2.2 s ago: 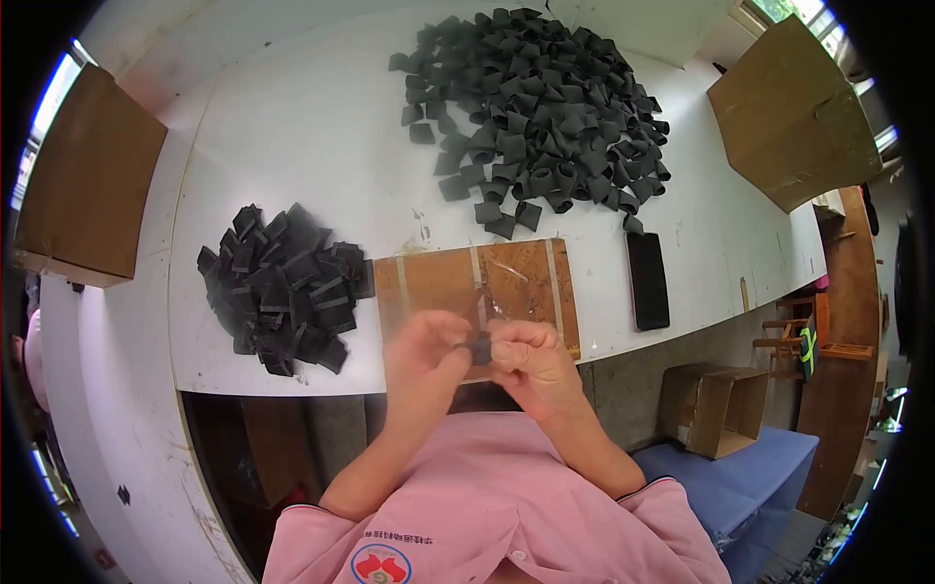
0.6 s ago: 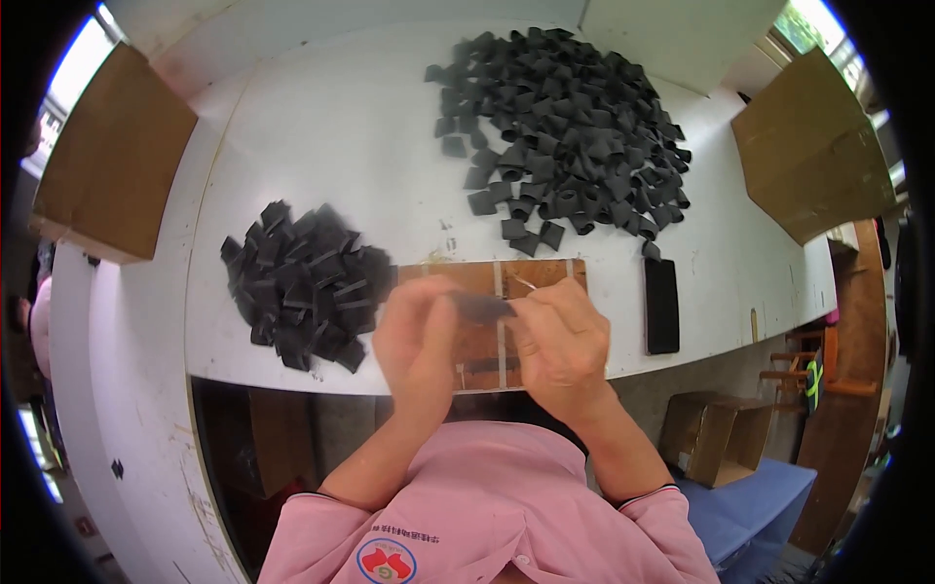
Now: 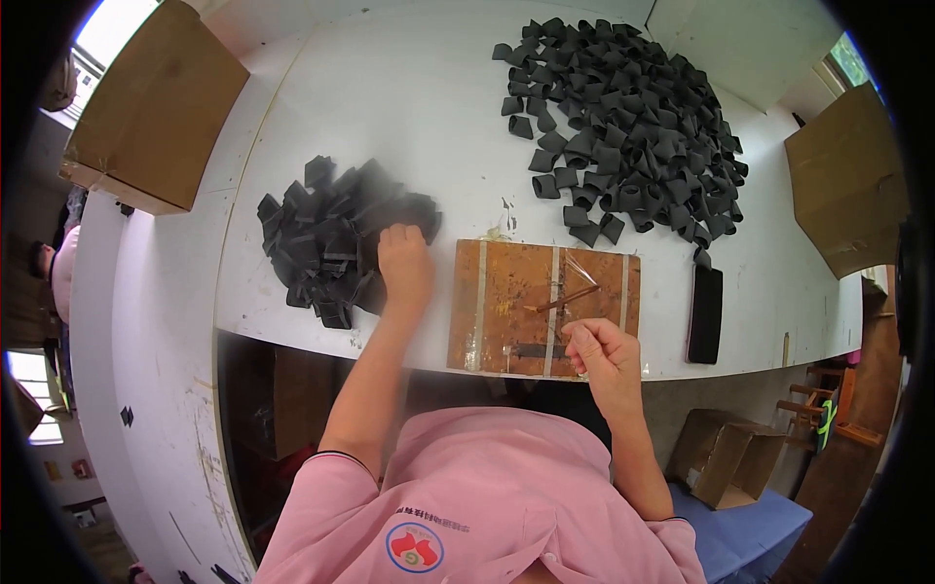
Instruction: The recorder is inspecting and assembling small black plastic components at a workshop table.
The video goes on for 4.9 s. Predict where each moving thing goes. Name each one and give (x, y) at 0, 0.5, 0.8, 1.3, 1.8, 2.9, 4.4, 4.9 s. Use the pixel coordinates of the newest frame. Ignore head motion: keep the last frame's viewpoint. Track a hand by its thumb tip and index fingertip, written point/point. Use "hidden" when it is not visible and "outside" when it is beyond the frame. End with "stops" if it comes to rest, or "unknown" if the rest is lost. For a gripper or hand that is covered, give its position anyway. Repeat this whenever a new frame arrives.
bunch of flat black sleeves: (400, 219) (488, 274) (495, 273) (503, 272) (480, 245) stops
small black sleeve: hidden hidden hidden hidden (542, 335) (553, 333) (546, 297) (549, 291)
left hand: (415, 238)/(415, 236) (464, 305)/(463, 292) (481, 295)/(469, 275) (475, 308)/(485, 297) (534, 351)/(528, 336) (536, 319)/(538, 301) (556, 296)/(553, 271) (552, 295)/(548, 281)
right hand: (578, 329)/(568, 331) (556, 350)/(552, 351) (548, 359)/(546, 357) (540, 342)/(531, 348) (561, 329)/(551, 329) (578, 331)/(574, 350) (580, 311)/(594, 300) (559, 307)/(573, 295)

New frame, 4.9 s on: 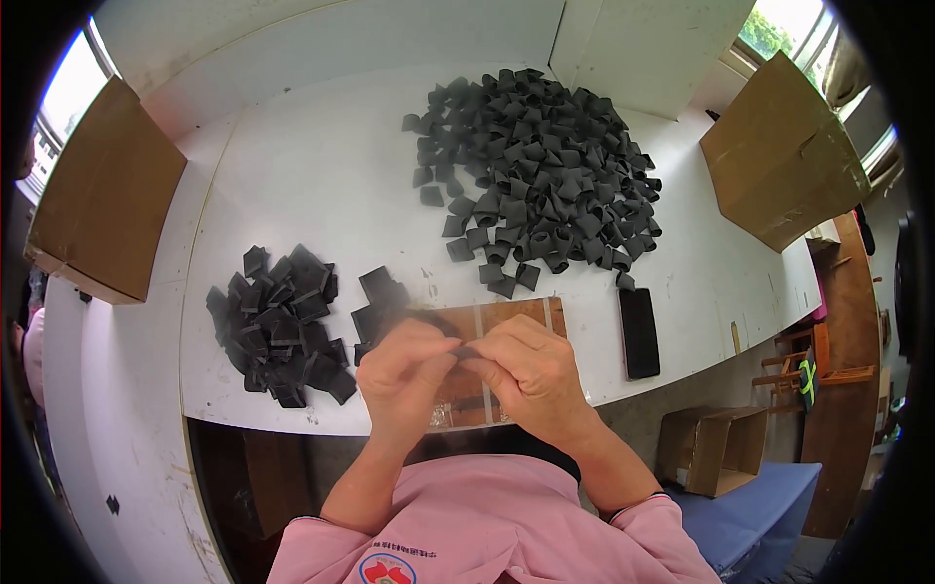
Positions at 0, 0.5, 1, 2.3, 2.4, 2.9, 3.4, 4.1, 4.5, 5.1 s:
small black sleeve: (463, 352) (476, 358) (488, 354) (561, 190) stops
small black sleeve: hidden hidden hidden (501, 410) (496, 399) (477, 385) (481, 389) (482, 356) (456, 349) (478, 347)
left hand: (459, 357)/(454, 346) (464, 352)/(458, 341) (467, 347)/(465, 340) (484, 408)/(482, 401) (484, 402)/(482, 401) (464, 383)/(458, 376) (458, 378)/(458, 361) (475, 351)/(476, 322) (422, 353)/(432, 341) (465, 349)/(466, 339)
right hand: (470, 365)/(479, 354) (481, 362)/(488, 348) (483, 359)/(486, 347) (501, 385)/(493, 386) (497, 382)/(510, 367) (494, 383)/(494, 375) (498, 372)/(496, 390) (484, 378)/(506, 335) (472, 363)/(489, 340) (488, 362)/(491, 349)

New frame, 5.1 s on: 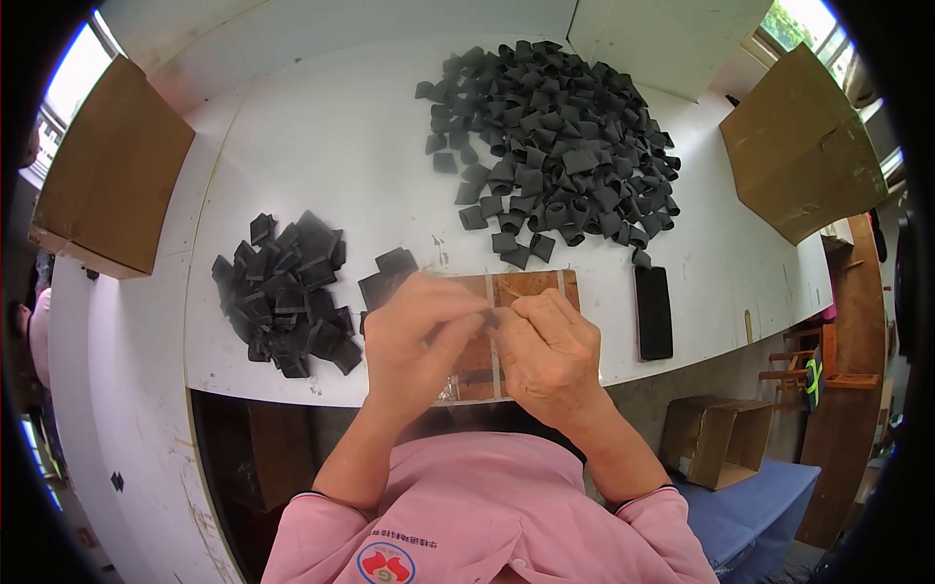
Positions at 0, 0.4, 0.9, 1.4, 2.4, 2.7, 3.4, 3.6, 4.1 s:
small black sleeve: hidden hidden hidden (477, 364) (484, 351) (486, 361) (482, 329) (479, 327) (495, 332)
left hand: (477, 318)/(478, 308) (489, 322)/(484, 310) (376, 256)/(370, 256) (455, 333)/(464, 326) (471, 356)/(469, 348) (475, 362)/(474, 347) (450, 324)/(457, 307) (453, 321)/(459, 305) (495, 324)/(498, 306)
right hand: (500, 334)/(505, 320) (507, 332)/(506, 326) (523, 329)/(518, 325) (490, 359)/(482, 359) (500, 356)/(500, 348) (504, 363)/(499, 354) (498, 294)/(499, 325) (487, 306)/(492, 330) (475, 359)/(515, 305)

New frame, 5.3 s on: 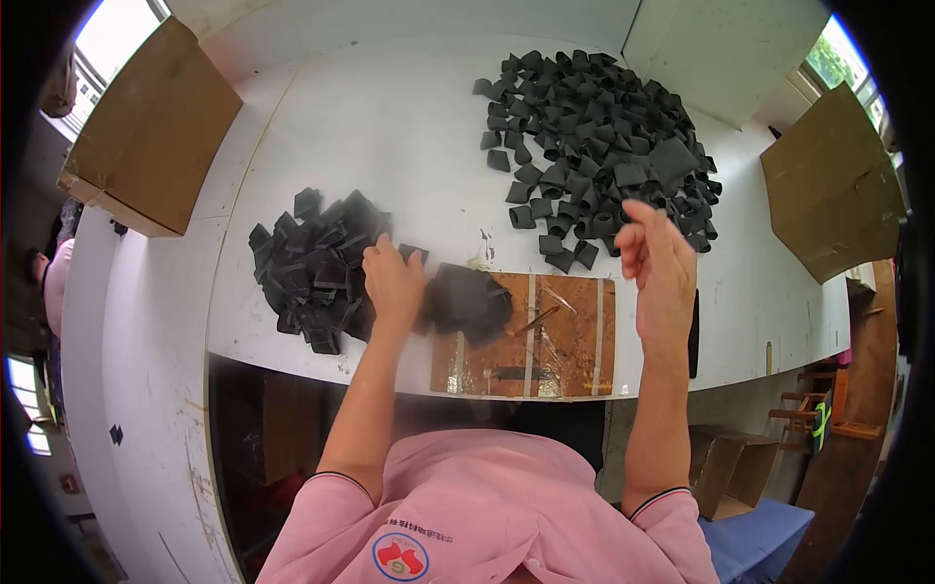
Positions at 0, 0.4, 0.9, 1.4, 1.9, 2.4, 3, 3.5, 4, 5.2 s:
small black sleeve: (671, 161) (633, 177) stops
small black sleeve: (412, 258) (448, 282) (551, 368) (538, 356) (535, 348) (537, 347) (531, 351) (535, 309) stops
left hand: (414, 254)/(401, 247) (447, 287)/(436, 278) (515, 365)/(522, 354) (532, 366)/(528, 365) (528, 350)/(527, 350) (531, 352)/(527, 352) (525, 357)/(523, 342) (492, 301)/(506, 279) (507, 298)/(515, 286) (487, 296)/(493, 291)
right hand: (659, 213)/(629, 211) (518, 371)/(519, 360) (564, 342)/(555, 352) (528, 372)/(540, 359) (539, 353)/(547, 343) (535, 358)/(544, 345) (543, 348)/(542, 351) (553, 290)/(550, 320) (543, 294)/(543, 320) (524, 339)/(549, 307)

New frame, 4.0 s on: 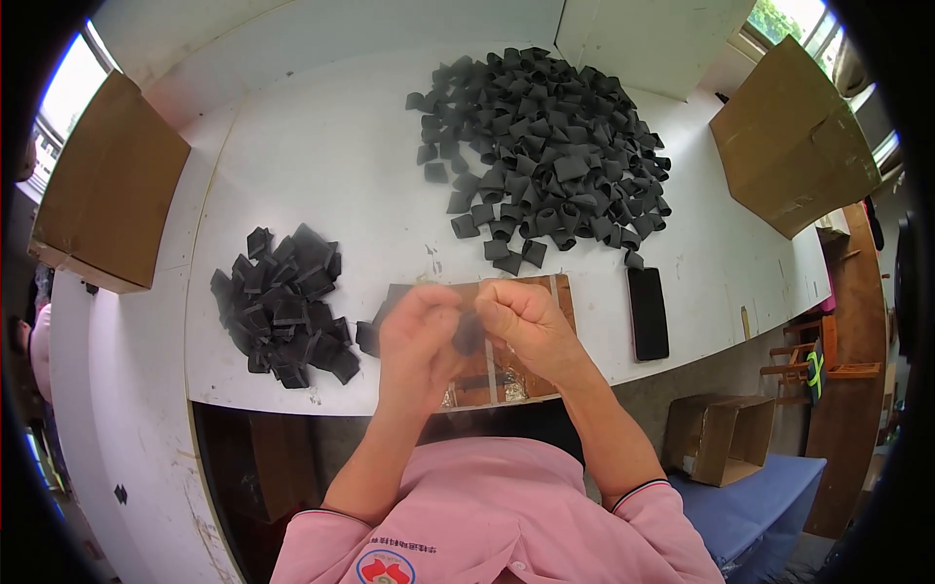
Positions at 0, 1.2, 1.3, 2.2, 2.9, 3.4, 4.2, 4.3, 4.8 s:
small black sleeve: (467, 331) (454, 332) (454, 328) (455, 322) (465, 296) hidden hidden hidden hidden
small black sleeve: (368, 337) hidden hidden hidden hidden (366, 337) (489, 404) (489, 406) (487, 374)
left hand: (446, 315)/(453, 301) (417, 319)/(424, 313) (414, 321)/(421, 316) (436, 319)/(437, 305) (412, 322)/(403, 304) (356, 336)/(352, 334) (471, 372)/(480, 370) (476, 381)/(482, 379) (471, 382)/(468, 379)
right hand: (478, 306)/(484, 331) (466, 354)/(485, 318) (473, 338)/(485, 315) (468, 333)/(483, 322) (496, 300)/(503, 301) (479, 378)/(478, 374) (499, 392)/(510, 394) (498, 396)/(513, 397) (505, 351)/(523, 334)

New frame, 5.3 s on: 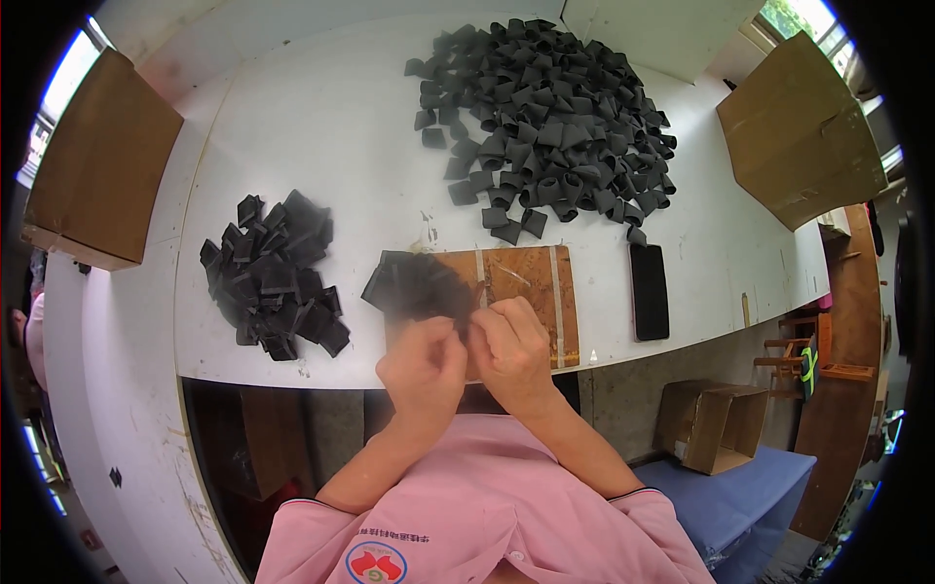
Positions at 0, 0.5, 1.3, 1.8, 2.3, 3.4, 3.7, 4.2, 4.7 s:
small black sleeve: (463, 330) (465, 342) (467, 316) (480, 311) (494, 305) (465, 294) (547, 130) hidden hidden
small black sleeve: hidden hidden hidden hidden hidden hidden hidden (366, 285) (342, 265)
left hand: (447, 330)/(445, 329) (449, 336)/(446, 319) (435, 294)/(451, 263) (464, 293)/(462, 251) (476, 289)/(481, 282) (467, 302)/(464, 301) (365, 278)/(355, 266) (352, 288)/(349, 285) (342, 286)/(345, 277)
right hand: (476, 324)/(479, 317) (479, 328)/(487, 346) (478, 274)/(483, 298) (489, 315)/(514, 281) (477, 320)/(490, 284) (489, 302)/(499, 290) (570, 170)/(557, 159) (455, 370)/(456, 364) (445, 368)/(447, 365)

